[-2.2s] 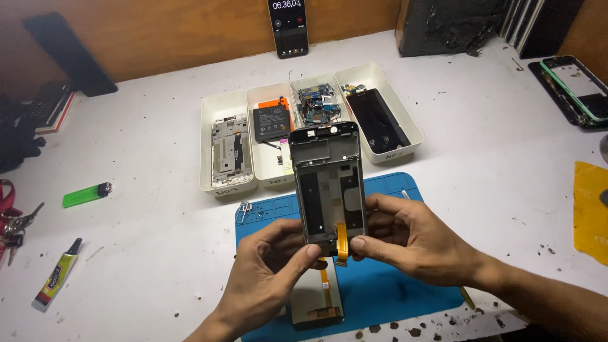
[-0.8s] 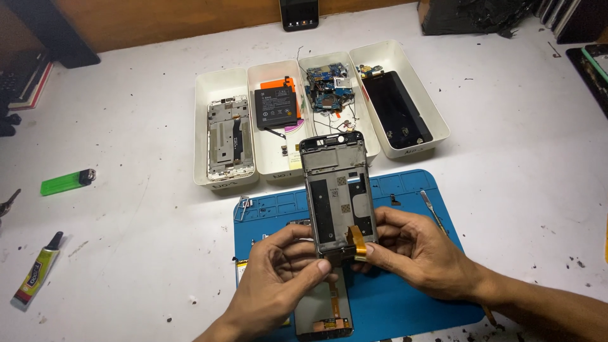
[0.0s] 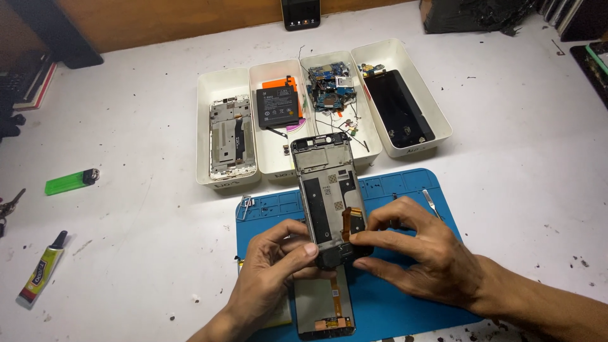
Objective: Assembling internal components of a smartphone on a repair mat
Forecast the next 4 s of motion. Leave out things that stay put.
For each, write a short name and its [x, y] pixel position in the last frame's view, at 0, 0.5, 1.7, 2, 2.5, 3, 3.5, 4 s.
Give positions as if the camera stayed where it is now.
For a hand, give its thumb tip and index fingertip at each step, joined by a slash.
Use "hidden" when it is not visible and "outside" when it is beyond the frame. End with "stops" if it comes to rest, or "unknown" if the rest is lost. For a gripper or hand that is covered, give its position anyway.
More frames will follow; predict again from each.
left hand: [315, 245]/[314, 247] [316, 246]/[312, 249] [335, 261]/[328, 239] [333, 263]/[327, 242] [335, 267]/[328, 242] [314, 244]/[314, 245] [313, 243]/[313, 246] [318, 256]/[307, 208]
right hand: [359, 265]/[356, 238] [362, 263]/[360, 241] [363, 264]/[369, 236] [364, 258]/[354, 232] [366, 256]/[354, 231] [363, 254]/[374, 214] [366, 260]/[368, 243] [369, 264]/[368, 252]

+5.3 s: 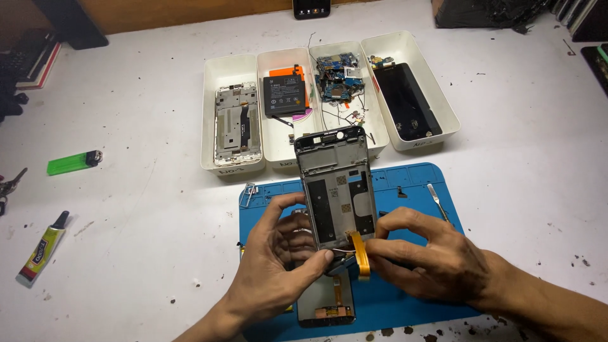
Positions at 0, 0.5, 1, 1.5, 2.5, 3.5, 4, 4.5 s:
phone midframe with orange flex cable: [336, 196] [345, 192] [348, 189] [349, 193] [351, 215] [362, 250] [367, 249] [374, 254]
black loudspeaker module: [344, 262] [346, 255] [351, 250] [382, 231] [406, 188] [396, 186] [394, 202] [368, 190]
left hand: [331, 251]/[315, 201] [323, 246]/[300, 184] [316, 235]/[312, 192] [308, 228]/[302, 191] [317, 235]/[305, 208] [329, 243]/[334, 220] [331, 249]/[337, 219] [333, 249]/[341, 222]
right hand: [369, 263]/[368, 247] [370, 256]/[373, 246] [375, 250]/[374, 239] [404, 231]/[400, 213] [437, 227]/[415, 160] [418, 209]/[389, 169] [397, 214]/[382, 204] [374, 187]/[369, 167]

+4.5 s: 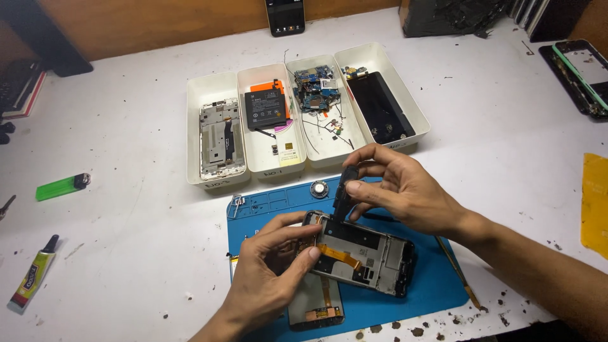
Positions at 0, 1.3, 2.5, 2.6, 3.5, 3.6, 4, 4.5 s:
phone midframe with orange flex cable: [355, 254] [352, 275] [340, 280] [340, 280] [339, 281] stops
black loudspeaker module: [345, 193] [375, 216] hidden hidden hidden hidden hidden hidden
left hand: [316, 251]/[322, 225] [320, 248]/[328, 235] [311, 253]/[320, 235] [308, 253]/[318, 236] [295, 257]/[308, 252] [303, 258]/[309, 253] [305, 255]/[306, 252] [317, 248]/[322, 231]
right hand: [350, 189]/[345, 172] [344, 223]/[346, 233] [343, 240]/[332, 234] [343, 241]/[332, 233] [348, 246]/[327, 235] [347, 245]/[327, 236] [349, 243]/[329, 236] [343, 247]/[321, 239]

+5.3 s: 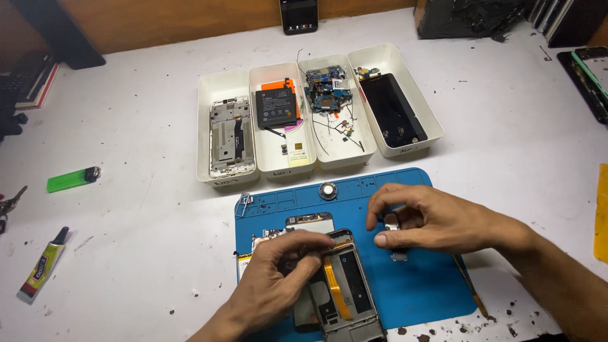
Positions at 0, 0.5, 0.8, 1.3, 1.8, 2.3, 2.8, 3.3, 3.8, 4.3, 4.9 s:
phone midframe with orange flex cable: [346, 289] [328, 290] [329, 290] [333, 290] stops
black loudspeaker module: [394, 237] [384, 249] [372, 229] [368, 234] [361, 247] [335, 258] [325, 257] [322, 257] [325, 255] stops
left hand: [316, 258]/[336, 242] [315, 256]/[334, 254] [321, 263]/[336, 257] [321, 260]/[335, 257] [323, 261]/[335, 257] [326, 260]/[330, 242] [330, 263]/[333, 240] [327, 268]/[333, 243] [322, 267]/[337, 237] [317, 265]/[334, 236] [315, 265]/[334, 235]
right hand: [379, 241]/[369, 234] [393, 256]/[370, 240] [376, 245]/[356, 219] [365, 259]/[348, 228] [360, 262]/[343, 236] [348, 264]/[338, 240] [341, 264]/[334, 241] [343, 263]/[331, 250] [345, 261]/[335, 246] stops

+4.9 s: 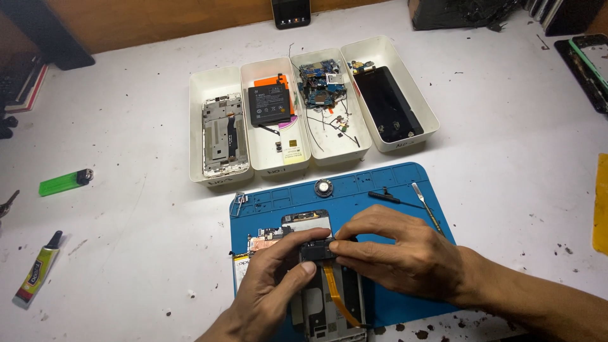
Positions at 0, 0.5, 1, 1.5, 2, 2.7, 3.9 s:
left hand: [311, 265]/[330, 233] [303, 263]/[329, 235] [318, 265]/[330, 234] [305, 258]/[328, 234] [297, 251]/[329, 237] [322, 264]/[331, 240] [314, 260]/[320, 240]

